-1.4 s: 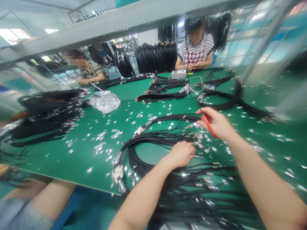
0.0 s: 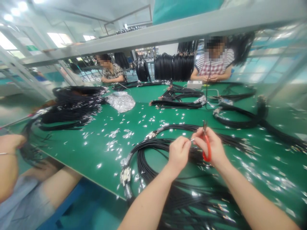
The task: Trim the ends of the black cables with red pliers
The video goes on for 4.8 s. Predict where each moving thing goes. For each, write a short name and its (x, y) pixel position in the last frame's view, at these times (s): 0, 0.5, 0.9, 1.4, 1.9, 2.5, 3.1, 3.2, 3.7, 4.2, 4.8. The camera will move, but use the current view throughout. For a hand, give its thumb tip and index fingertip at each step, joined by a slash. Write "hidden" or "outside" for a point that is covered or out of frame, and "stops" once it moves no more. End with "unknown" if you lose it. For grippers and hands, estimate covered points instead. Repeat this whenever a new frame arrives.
red-handled pliers: (207, 143) (205, 144) (202, 147) (196, 151) (197, 152) (196, 144) (197, 157) (198, 160) (201, 147) (195, 151) (197, 151)
single black cable: (190, 141) (190, 144) (187, 141) (183, 137) (184, 138) (186, 145) (187, 149) (187, 150) (182, 136) (184, 139) (182, 141)
left hand: (189, 141)/(191, 148) (192, 143)/(188, 149) (189, 141)/(186, 146) (184, 136)/(183, 141) (184, 136)/(184, 141) (191, 144)/(186, 148) (192, 156)/(196, 158) (193, 158)/(196, 160) (184, 138)/(184, 138) (186, 140)/(183, 141) (183, 136)/(183, 136)
right hand: (194, 137)/(198, 135) (194, 139)/(197, 138) (193, 140)/(193, 139) (188, 146)/(189, 140) (191, 145)/(189, 141) (195, 145)/(186, 144) (194, 152)/(191, 155) (195, 153)/(194, 156) (193, 148)/(194, 142) (181, 145)/(186, 139) (184, 144)/(189, 140)

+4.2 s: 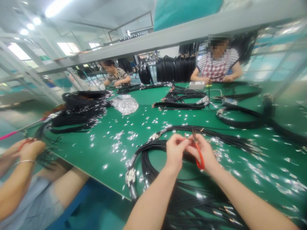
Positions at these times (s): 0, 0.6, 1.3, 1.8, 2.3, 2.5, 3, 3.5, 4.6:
red-handled pliers: (199, 152) (201, 151) (203, 153) (204, 156) (251, 142) (269, 156) (276, 162) (271, 164) (279, 165)
large bundle of black cables: (187, 201) (187, 201) (187, 201) (187, 201) (187, 201) (187, 201) (187, 201) outside (186, 199)
single black cable: (187, 139) (185, 142) (183, 139) (185, 139) (222, 132) hidden hidden hidden hidden
left hand: (189, 141)/(185, 142) (186, 136)/(185, 137) (185, 136)/(185, 139) (187, 138)/(187, 141) (202, 159)/(206, 155) (205, 168)/(212, 157) (177, 170)/(182, 164) (137, 209)/(142, 207) (138, 195)/(153, 181)
right hand: (184, 146)/(189, 140) (186, 145)/(192, 140) (190, 147)/(198, 155) (191, 146)/(193, 155) (235, 130)/(237, 139) (255, 145)/(256, 148) (263, 156)/(269, 148) (260, 159)/(264, 150) (268, 159)/(272, 151)

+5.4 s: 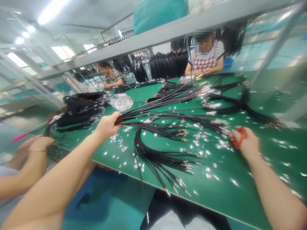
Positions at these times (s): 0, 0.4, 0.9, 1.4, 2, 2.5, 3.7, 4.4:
red-handled pliers: (240, 137) (238, 136) (236, 136) (233, 135) (234, 135) (233, 135) (209, 136) (175, 129)
large bundle of black cables: (149, 107) (153, 154) (150, 158) stops
small bunch of black cables: (161, 130) (161, 130) (151, 130) (150, 116) (150, 116) (145, 116) stops
single black cable: hidden hidden hidden hidden (171, 136) (171, 136) (183, 137) (176, 135)
left hand: (122, 123)/(122, 121) (123, 151)/(127, 152) (148, 135)/(159, 126) (151, 117)/(154, 116) (159, 115)/(158, 109) (172, 162)/(172, 138) (182, 136)/(182, 137) (173, 131)/(173, 135)
right hand: (231, 131)/(235, 127) (230, 131)/(234, 127) (226, 132)/(231, 126) (226, 129)/(230, 127) (226, 129)/(230, 127) (227, 130)/(230, 126) (206, 131)/(206, 125) (169, 127)/(169, 123)

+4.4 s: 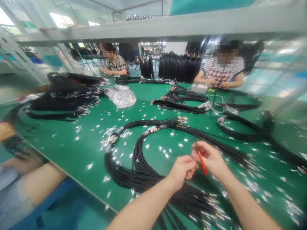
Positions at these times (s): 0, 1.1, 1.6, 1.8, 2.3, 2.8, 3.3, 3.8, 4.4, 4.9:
red-handled pliers: (201, 161) (201, 161) (199, 159) (202, 160) (205, 176) (207, 179) (217, 175) (208, 167) (215, 162) (199, 170)
single black cable: (195, 164) (189, 157) (189, 159) (189, 156) (190, 158) (192, 162) (190, 158) (192, 161) (193, 161) (185, 155)
left hand: (197, 161)/(195, 167) (191, 159)/(188, 160) (193, 158)/(192, 161) (193, 157)/(191, 159) (194, 159)/(191, 161) (196, 163)/(195, 164) (194, 160)/(192, 161) (198, 164)/(193, 163) (198, 167)/(196, 166) (190, 158)/(186, 155)
right hand: (192, 155)/(192, 148) (191, 155)/(193, 148) (189, 153)/(193, 147) (194, 153)/(196, 148) (196, 169)/(196, 162) (199, 171)/(195, 163) (203, 166)/(202, 159) (196, 157)/(199, 153) (201, 152)/(204, 149) (186, 162)/(190, 157)

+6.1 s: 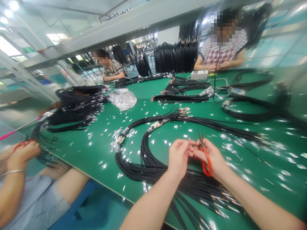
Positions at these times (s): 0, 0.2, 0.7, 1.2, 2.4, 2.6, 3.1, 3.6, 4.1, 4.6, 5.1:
red-handled pliers: (206, 157) (205, 158) (205, 158) (211, 163) (220, 148) (229, 143) (221, 150) (206, 157) (207, 150) (207, 153) (209, 159)
single black cable: (190, 144) (191, 145) (191, 149) (188, 144) (206, 148) (206, 148) hidden hidden hidden hidden hidden
single black cable: hidden hidden hidden hidden hidden (215, 182) (205, 151) (201, 159) (196, 148) (198, 150) (188, 142)
left hand: (189, 142)/(189, 144) (191, 142)/(189, 140) (193, 145)/(193, 148) (189, 141)/(188, 145) (216, 175)/(220, 167) (218, 182)/(216, 181) (206, 155)/(205, 155) (208, 156)/(205, 160) (199, 148)/(197, 150) (203, 151)/(200, 154) (189, 142)/(187, 145)
right hand: (193, 149)/(197, 145) (193, 151)/(197, 146) (192, 151)/(197, 146) (197, 158)/(205, 165) (214, 149)/(212, 139) (222, 143)/(220, 135) (213, 151)/(214, 136) (201, 153)/(197, 144) (199, 146)/(202, 137) (199, 147)/(203, 139) (200, 155)/(201, 148)

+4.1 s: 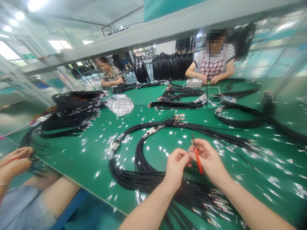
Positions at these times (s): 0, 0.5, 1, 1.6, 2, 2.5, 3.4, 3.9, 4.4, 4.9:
red-handled pliers: (198, 157) (198, 159) (200, 165) (206, 163) (206, 165) (212, 152) (195, 170) (199, 166) (199, 167) (197, 164)
single black cable: (188, 155) (190, 156) (180, 148) (190, 157) (193, 164) (190, 158) (181, 158) stops
left hand: (190, 154)/(188, 157) (194, 158)/(191, 160) (181, 148)/(179, 152) (194, 160)/(190, 160) (194, 166)/(193, 171) (190, 158)/(189, 159) (181, 149)/(181, 148) (182, 148)/(181, 152) (182, 149)/(181, 152) (180, 149)/(179, 152)
right hand: (190, 152)/(193, 143) (189, 154)/(194, 145) (191, 161)/(193, 155) (191, 156)/(195, 149) (192, 160)/(196, 155) (202, 143)/(207, 139) (181, 159)/(187, 155) (184, 159)/(189, 154) (184, 160)/(189, 155) (185, 157)/(189, 154)

